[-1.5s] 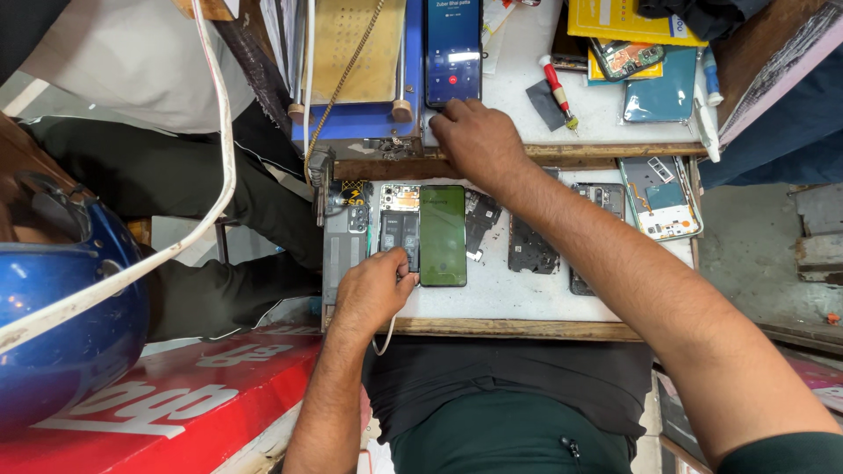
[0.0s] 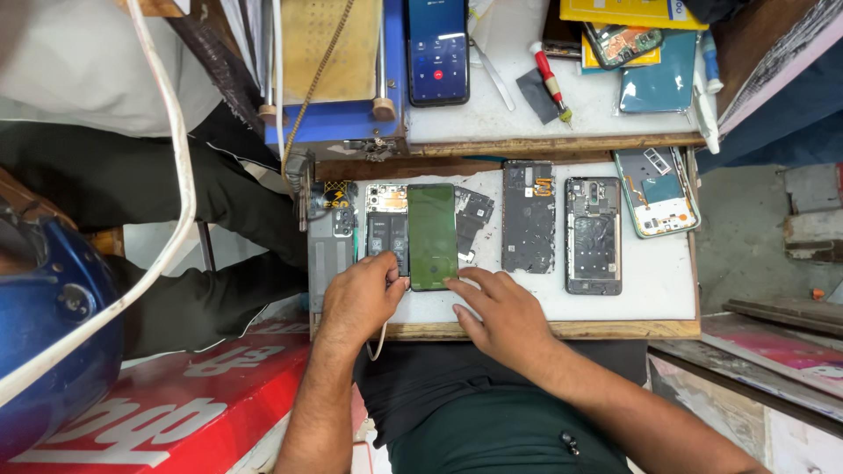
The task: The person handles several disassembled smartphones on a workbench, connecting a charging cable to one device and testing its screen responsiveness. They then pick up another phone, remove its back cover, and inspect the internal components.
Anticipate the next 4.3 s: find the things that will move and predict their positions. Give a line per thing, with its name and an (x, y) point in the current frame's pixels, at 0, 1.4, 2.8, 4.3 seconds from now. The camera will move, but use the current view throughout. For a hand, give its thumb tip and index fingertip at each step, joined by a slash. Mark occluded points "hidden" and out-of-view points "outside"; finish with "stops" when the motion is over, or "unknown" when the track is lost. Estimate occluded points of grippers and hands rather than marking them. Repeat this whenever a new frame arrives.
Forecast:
right hand: (459, 309)/(450, 278) (444, 306)/(435, 264) (437, 304)/(424, 260) (461, 328)/(451, 288)

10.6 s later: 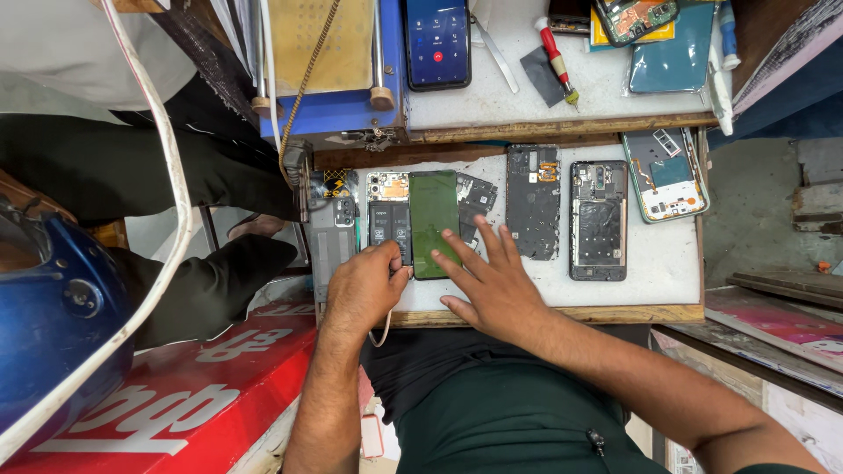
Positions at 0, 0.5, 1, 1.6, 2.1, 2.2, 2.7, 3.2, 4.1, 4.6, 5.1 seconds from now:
right hand: (444, 300)/(437, 252) (437, 299)/(427, 252) (439, 299)/(428, 254) (440, 297)/(430, 249) (436, 295)/(427, 247) (437, 296)/(430, 250) (440, 295)/(431, 251) (441, 290)/(436, 246) (437, 292)/(432, 245) (436, 297)/(427, 252) (474, 249)/(460, 221)

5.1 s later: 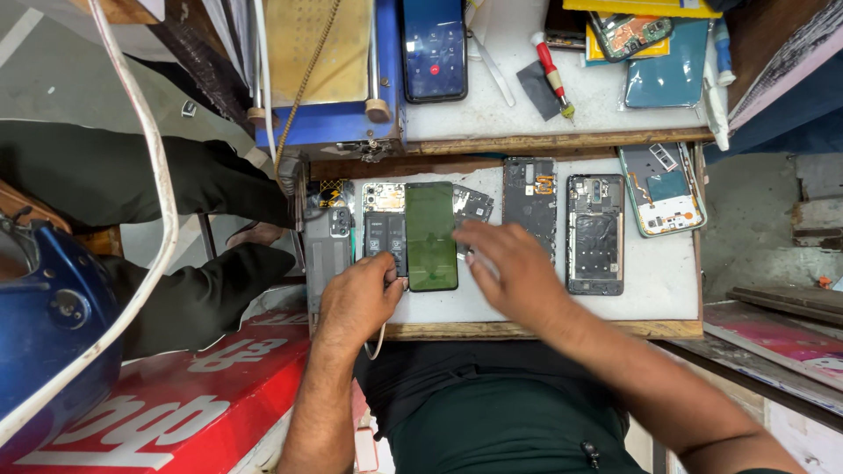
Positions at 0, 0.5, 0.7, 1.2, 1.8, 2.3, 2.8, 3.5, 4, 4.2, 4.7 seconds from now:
detached phone display panel: (431, 237) (431, 236) (432, 235) (433, 258) (434, 238) stops
right hand: (470, 261)/(456, 233) (456, 192)/(422, 160) (462, 187)/(422, 151) (469, 240)/(454, 192) (465, 251)/(461, 202) (486, 244)/(477, 212) (450, 332)/(431, 291) (458, 324)/(450, 287) (458, 321)/(452, 287) (458, 321)/(450, 286) (458, 324)/(449, 300)

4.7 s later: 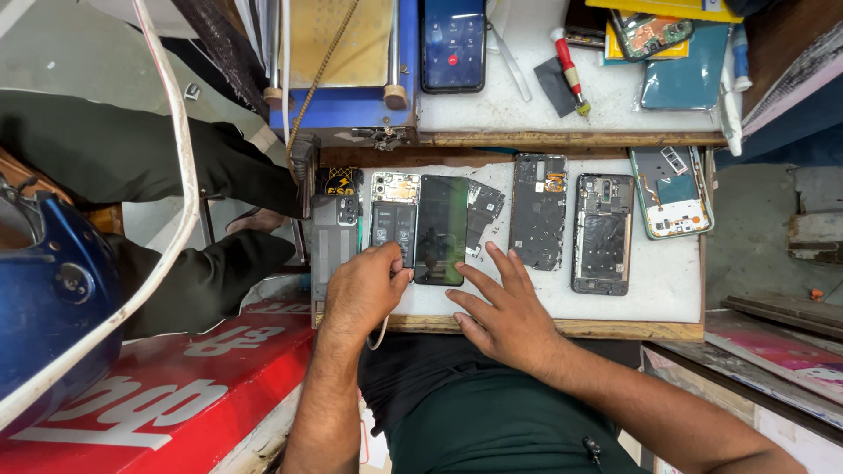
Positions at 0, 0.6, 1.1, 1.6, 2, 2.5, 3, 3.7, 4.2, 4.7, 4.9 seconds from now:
left hand: (410, 274)/(394, 269) (406, 273)/(386, 270) (462, 156)/(460, 129) (476, 141)/(465, 108) (466, 257)/(453, 220) (450, 253)/(445, 232) (493, 233)/(491, 222) (483, 246)/(476, 245) (487, 247)/(481, 219) (576, 289)/(571, 259) (573, 281)/(580, 257)
right hand: (460, 318)/(452, 294) (484, 324)/(471, 313) (524, 319)/(513, 308) (523, 317)/(513, 310) (615, 292)/(610, 282) (586, 288)/(598, 256) (586, 286)/(600, 254) (589, 286)/(602, 254) (563, 298)/(594, 248) (583, 299)/(624, 250) (597, 304)/(647, 253)

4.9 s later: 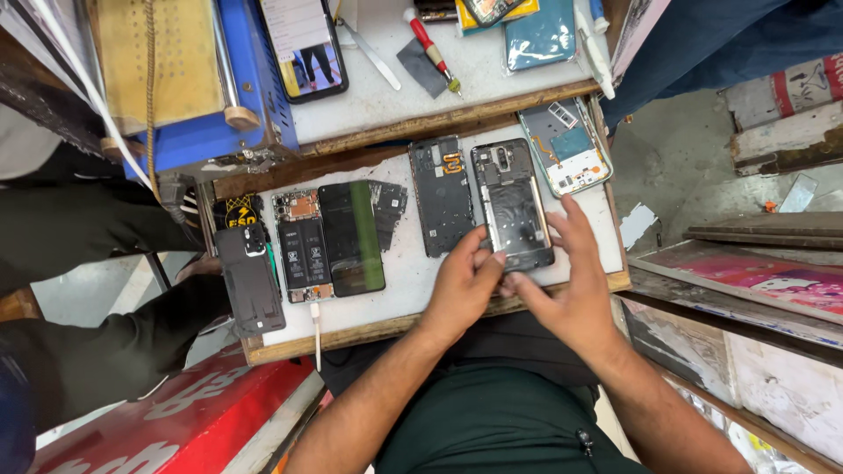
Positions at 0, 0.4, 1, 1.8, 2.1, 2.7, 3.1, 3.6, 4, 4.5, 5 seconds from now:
black phone with exposed back frame: (512, 205) (518, 174) (515, 176) (522, 174) (528, 173) (529, 176) (534, 174) (529, 171) (527, 174) (531, 170) (521, 172)
left hand: (503, 256)/(507, 230) (460, 221)/(468, 205) (458, 220)/(454, 221) (465, 220)/(458, 223) (469, 225)/(461, 217) (469, 220)/(463, 220) (469, 219)/(464, 216) (462, 220)/(465, 206) (474, 215)/(464, 212) (474, 218)/(469, 209) (465, 215)/(463, 220)
right hand: (522, 275)/(556, 214) (537, 171)/(488, 161) (525, 194)/(489, 161) (534, 187)/(492, 161) (538, 190)/(497, 160) (537, 199)/(496, 163) (543, 200)/(500, 160) (540, 191)/(501, 159) (536, 193)/(498, 160) (541, 189)/(502, 156) (536, 185)/(490, 158)

